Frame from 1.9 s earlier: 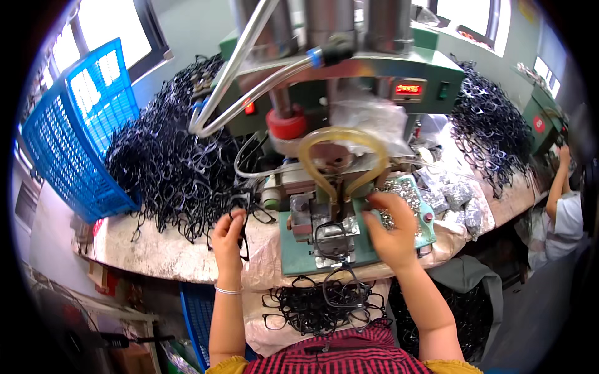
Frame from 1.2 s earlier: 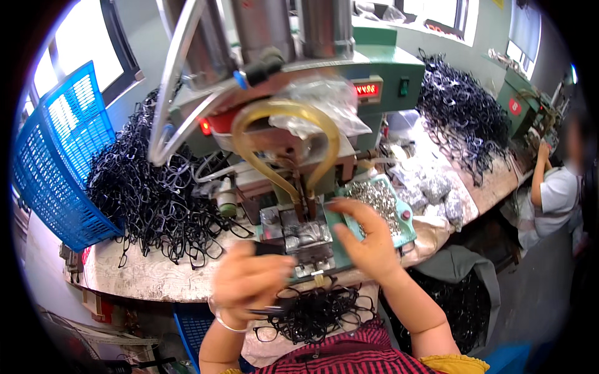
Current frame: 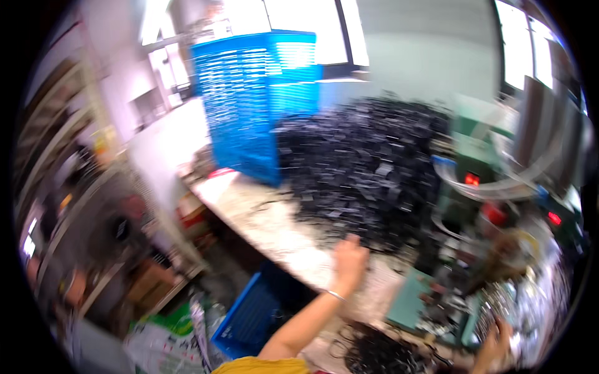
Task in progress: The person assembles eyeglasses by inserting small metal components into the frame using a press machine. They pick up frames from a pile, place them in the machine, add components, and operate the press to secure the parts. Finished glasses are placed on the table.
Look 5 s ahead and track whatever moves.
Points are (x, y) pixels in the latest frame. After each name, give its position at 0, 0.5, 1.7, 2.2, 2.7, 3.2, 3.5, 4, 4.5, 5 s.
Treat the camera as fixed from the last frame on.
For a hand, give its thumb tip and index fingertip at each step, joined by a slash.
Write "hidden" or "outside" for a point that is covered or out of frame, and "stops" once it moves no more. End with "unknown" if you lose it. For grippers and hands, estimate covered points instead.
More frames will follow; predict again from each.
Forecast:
black eyeglass frame: hidden (361, 262) (445, 329) (444, 329) (444, 329) (444, 329) hidden hidden hidden hidden
black eyeglass frame: hidden hidden (372, 269) (372, 269) (361, 270) (351, 257) (367, 261) (444, 231) (382, 280) (424, 246)
left hand: (361, 255)/(359, 251) (360, 243)/(360, 250) (438, 339)/(449, 332) (337, 248)/(339, 242) (349, 267)/(358, 257) (344, 257)/(346, 250) (359, 258)/(370, 254) (450, 257)/(456, 246) (379, 279)/(384, 279) (438, 255)/(439, 252)
right hand: (489, 314)/(493, 304) (471, 290)/(479, 277) (493, 315)/(497, 311) (504, 302)/(505, 296) (487, 344)/(493, 339) (464, 296)/(482, 282) (462, 295)/(482, 276) (485, 319)/(490, 316) (493, 308)/(495, 305) (458, 296)/(478, 282)

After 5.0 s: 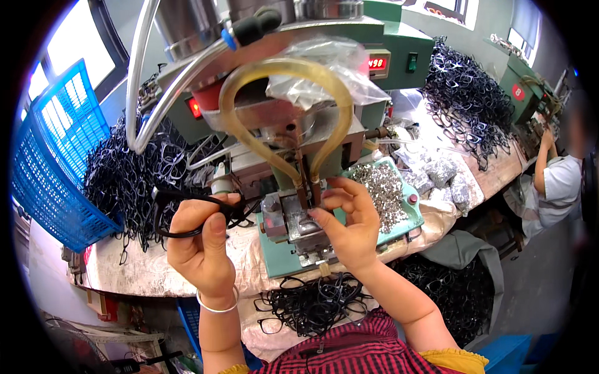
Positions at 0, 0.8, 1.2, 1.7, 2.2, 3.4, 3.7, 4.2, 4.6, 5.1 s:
bunch of black eyeglass frames: (311, 305) (326, 305) (450, 297) hidden hidden hidden hidden hidden hidden hidden
black eyeglass frame: (203, 211) hidden hidden (276, 311) (298, 278) (340, 286) stops
black eyeglass frame: hidden hidden hidden hidden hidden hidden (225, 216) (222, 247) (198, 253) (320, 283)
left hand: (215, 217)/(217, 210) (294, 307)/(298, 294) (437, 300)/(443, 288) (281, 311)/(279, 308) (305, 295)/(314, 290) (205, 245)/(200, 227) (219, 214)/(223, 198) (226, 242)/(221, 233) (184, 244)/(197, 238) (321, 259)/(328, 266)
right hand: (314, 215)/(328, 186) (355, 284)/(356, 276) (459, 298)/(455, 294) (324, 291)/(328, 284) (331, 293)/(334, 291) (404, 192)/(401, 186) (385, 186)/(384, 180) (355, 208)/(353, 202) (322, 209)/(333, 183) (366, 205)/(366, 192)

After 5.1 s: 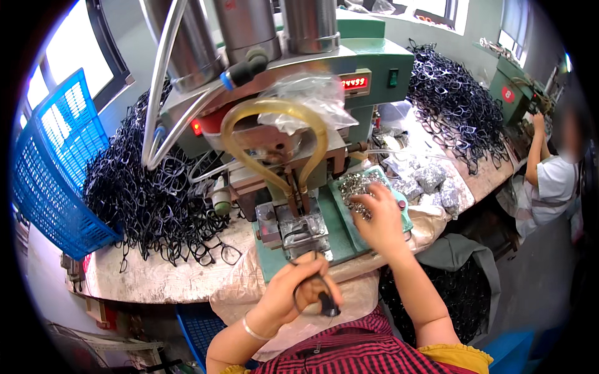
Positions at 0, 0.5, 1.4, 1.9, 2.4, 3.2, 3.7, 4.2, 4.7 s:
black eyeglass frame: (312, 280) (310, 265) (276, 307) stops
black eyeglass frame: hidden hidden (206, 237) (213, 243) (289, 281) (303, 272) stops
black eyeglass frame: hidden hidden hidden hidden hidden hidden (186, 244) (202, 243) (207, 222)
left hand: (314, 260)/(321, 267) (300, 260)/(315, 269) (210, 241)/(207, 230) (209, 245)/(209, 238) (301, 275)/(305, 264) (218, 281)/(204, 270) (193, 233)/(187, 235) (205, 236)/(187, 227) (208, 223)/(212, 216)
right hand: (357, 211)/(357, 200) (346, 196)/(347, 190) (394, 225)/(396, 220) (315, 217)/(322, 197) (331, 222)/(328, 207) (398, 200)/(393, 195) (380, 204)/(381, 199) (318, 212)/(321, 198) (306, 223)/(315, 194)

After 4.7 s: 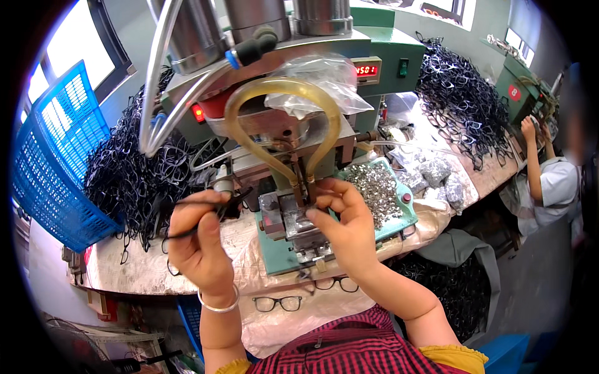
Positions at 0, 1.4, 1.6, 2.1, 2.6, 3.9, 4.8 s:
black eyeglass frame: (206, 213) (315, 259) (315, 259) (315, 259) (315, 259) hidden hidden
black eyeglass frame: hidden (208, 246) (194, 247) (222, 243) (279, 264) (302, 267) (302, 267)
black eyeglass frame: hidden hidden hidden hidden hidden (177, 254) (213, 211)
left hand: (207, 215)/(211, 207) (208, 249)/(207, 240) (201, 249)/(194, 239) (220, 241)/(223, 239) (295, 261)/(300, 259) (169, 248)/(172, 257) (227, 213)/(219, 199)
right hand: (310, 214)/(319, 184) (377, 191)/(375, 185) (403, 216)/(404, 209) (321, 207)/(330, 183) (334, 215)/(331, 196) (385, 198)/(386, 193) (313, 210)/(320, 180)

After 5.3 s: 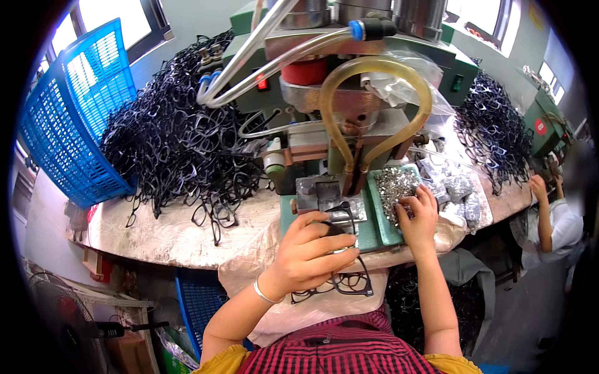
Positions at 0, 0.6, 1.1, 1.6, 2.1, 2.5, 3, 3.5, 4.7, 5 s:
black eyeglass frame: hidden (202, 226) (210, 216) (220, 214) (266, 218) (348, 250) (342, 253) (340, 256) (340, 256) hidden
black eyeglass frame: hidden hidden hidden hidden hidden hidden hidden hidden (255, 171) (343, 252)
left hand: (344, 263)/(355, 252) (292, 278)/(289, 266) (215, 213)/(206, 219) (225, 196)/(234, 201) (268, 213)/(270, 206) (340, 269)/(350, 259) (336, 270)/(350, 256) (199, 219)/(195, 220) (269, 188)/(264, 174) (329, 267)/(344, 253)
right hand: (401, 208)/(405, 201) (417, 196)/(416, 193) (391, 198)/(392, 192) (377, 210)/(377, 204) (346, 204)/(358, 174) (387, 206)/(391, 191) (395, 198)/(397, 192) (390, 186)/(390, 181) (345, 204)/(360, 176) (374, 209)/(375, 195)

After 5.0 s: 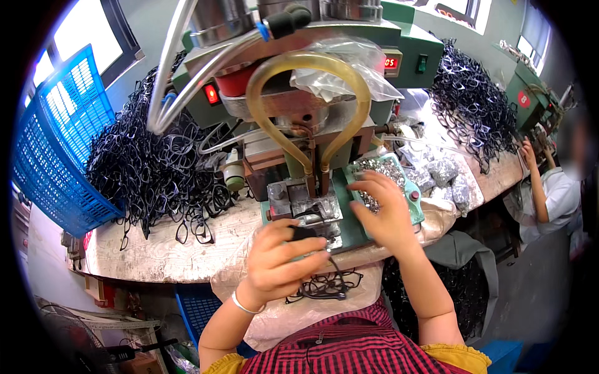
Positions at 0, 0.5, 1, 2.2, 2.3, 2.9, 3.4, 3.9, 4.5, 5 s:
black eyeglass frame: hidden hidden hidden (176, 228) (207, 238) (328, 255) stops
black eyeglass frame: hidden hidden hidden hidden hidden hidden hidden (179, 225) (190, 215) (210, 226)
left hand: (313, 268)/(325, 253) (330, 263)/(333, 249) (169, 221)/(166, 217) (160, 228)/(166, 222) (189, 233)/(193, 213) (316, 229)/(339, 233) (310, 249)/(324, 234) (179, 231)/(187, 225) (188, 208)/(195, 208) (225, 222)/(220, 213)
right hand: (357, 204)/(356, 190) (390, 188)/(392, 183) (377, 181)/(377, 177) (321, 202)/(333, 168) (329, 211)/(342, 174) (390, 194)/(395, 193) (376, 180)/(373, 175) (370, 181)/(371, 176) (353, 196)/(354, 183) (324, 202)/(331, 174)

